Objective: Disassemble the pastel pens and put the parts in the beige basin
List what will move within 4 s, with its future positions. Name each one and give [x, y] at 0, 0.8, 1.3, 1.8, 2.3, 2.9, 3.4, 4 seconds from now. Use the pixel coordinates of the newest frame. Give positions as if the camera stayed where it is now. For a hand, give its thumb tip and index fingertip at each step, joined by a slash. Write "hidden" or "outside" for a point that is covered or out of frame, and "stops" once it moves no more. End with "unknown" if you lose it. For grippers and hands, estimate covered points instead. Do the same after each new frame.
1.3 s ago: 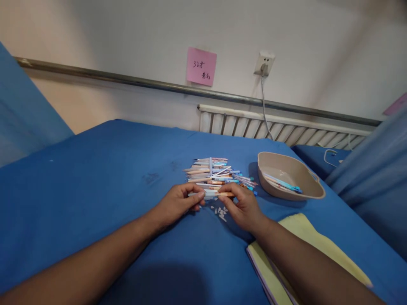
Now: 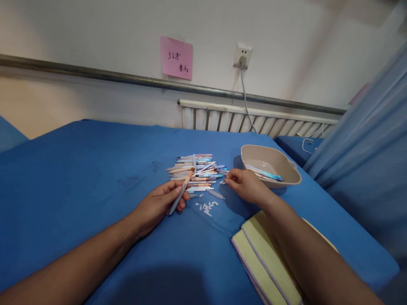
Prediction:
orange pastel pen with grey grip: [181, 191] [182, 194] [187, 189] [191, 192] [192, 193] [195, 197] [197, 198] [194, 173]
left hand: [187, 188]/[190, 194] [188, 191]/[186, 192] [190, 194]/[187, 192] [190, 199]/[192, 196] [190, 199]/[191, 197] [189, 201]/[192, 204] [191, 203]/[195, 205] [197, 177]/[195, 176]
right hand: [226, 180]/[228, 184] [228, 192]/[228, 188] [221, 186]/[219, 184] [217, 185]/[213, 182] [217, 188]/[211, 184] [212, 190]/[215, 196] [220, 181]/[217, 200] [221, 169]/[215, 176]

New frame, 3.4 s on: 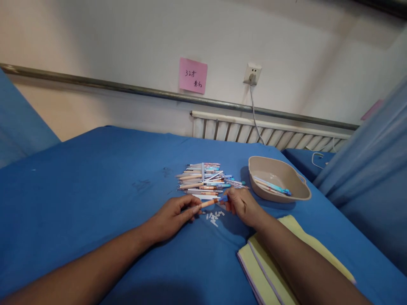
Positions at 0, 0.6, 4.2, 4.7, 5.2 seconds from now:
orange pastel pen with grey grip: [206, 204] [204, 179] hidden hidden hidden
left hand: [201, 208]/[204, 211] [208, 184]/[205, 182] unknown
right hand: [229, 189]/[225, 208] [230, 178]/[225, 184] [214, 204]/[216, 210] [228, 185]/[226, 195] [235, 181]/[233, 187]

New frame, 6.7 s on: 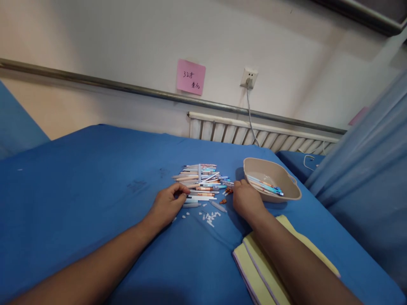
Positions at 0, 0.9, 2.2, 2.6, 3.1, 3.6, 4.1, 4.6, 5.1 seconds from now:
thin white pen refill: hidden hidden hidden hidden hidden [202, 201] [202, 201] [208, 199] [208, 194]
left hand: [186, 195]/[189, 194] [187, 192]/[187, 192] [184, 202]/[186, 203] [187, 212]/[191, 209] [191, 209]/[192, 209] [179, 189]/[182, 187] [188, 196]/[188, 196] [191, 198]/[191, 200] [188, 194]/[190, 195]
right hand: [238, 192]/[235, 189] [231, 189]/[230, 190] [221, 210]/[219, 211] [215, 212]/[212, 213] [217, 207]/[215, 206] [218, 203]/[213, 199] [216, 205]/[212, 202] [215, 203]/[211, 192] [222, 195]/[218, 197]

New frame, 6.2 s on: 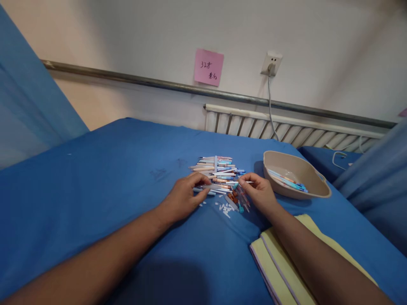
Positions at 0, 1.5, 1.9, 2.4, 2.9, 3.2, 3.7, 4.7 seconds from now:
thin white pen refill: [234, 182] [236, 179] [225, 182] [220, 193] [222, 190] [219, 193] [240, 205] [235, 207]
translucent grey pen grip section: [202, 186] [205, 180] [205, 182] [208, 193] [204, 187] [208, 192] [211, 191] [215, 195]
left hand: [209, 189]/[211, 187] [209, 183]/[204, 177] [211, 186]/[206, 179] [216, 196]/[215, 190] [214, 192]/[212, 185] [216, 195]/[215, 188] [211, 195]/[212, 194] [217, 200]/[216, 200]
right hand: [239, 181]/[239, 185] [243, 179]/[243, 181] [239, 182]/[238, 185] [232, 194]/[226, 191] [233, 192]/[229, 192] [231, 194]/[227, 194] [249, 208]/[254, 212] [245, 211]/[246, 214]

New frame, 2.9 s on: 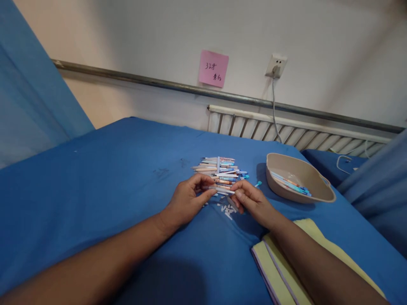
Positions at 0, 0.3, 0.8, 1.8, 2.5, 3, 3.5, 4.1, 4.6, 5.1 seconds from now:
thin white pen refill: [225, 191] [222, 194] [243, 207] [238, 208] [236, 207] [232, 206] [228, 204] [225, 204] [221, 203] [227, 187]
translucent grey pen grip section: [207, 187] [210, 192] [213, 191] [217, 195] [217, 195] [217, 196] [211, 190] [210, 194] [208, 192] [204, 176]
left hand: [217, 193]/[215, 185] [218, 195]/[218, 189] [214, 195]/[214, 194] [219, 201]/[219, 200] [219, 201]/[219, 200] [219, 201]/[218, 200] [212, 194]/[214, 191] [205, 199]/[208, 199] [207, 197]/[208, 198] [205, 181]/[208, 178]
right hand: [236, 193]/[232, 193] [234, 195]/[230, 195] [251, 209]/[256, 214] [247, 213]/[249, 216] [245, 210]/[246, 214] [241, 208]/[242, 213] [236, 206]/[239, 211] [233, 207]/[237, 212] [228, 208]/[232, 212] [236, 190]/[236, 195]

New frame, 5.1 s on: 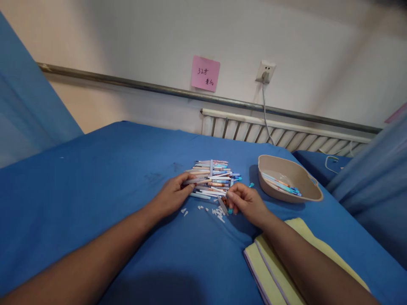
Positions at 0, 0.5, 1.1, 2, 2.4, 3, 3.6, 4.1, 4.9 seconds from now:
thin white pen refill: [219, 191] [221, 187] [219, 189] [230, 192] [230, 193] [229, 200] [212, 177] [214, 179] [216, 181]
translucent grey pen grip section: [196, 180] [197, 184] [198, 184] [203, 192] [208, 196] [215, 207] [207, 188] stops
left hand: [197, 185]/[200, 182] [198, 188]/[203, 186] [197, 189]/[203, 187] [204, 197]/[213, 191] [208, 203]/[216, 200] [217, 213]/[218, 221] [210, 192]/[215, 194] [212, 196]/[211, 195] [213, 197]/[210, 196]
right hand: [228, 194]/[229, 199] [230, 190]/[232, 196] [230, 191]/[232, 196] [231, 193]/[233, 196] [233, 192]/[232, 193] [254, 183]/[225, 178] [239, 180]/[239, 181] [243, 178]/[242, 178] [241, 203]/[231, 204]

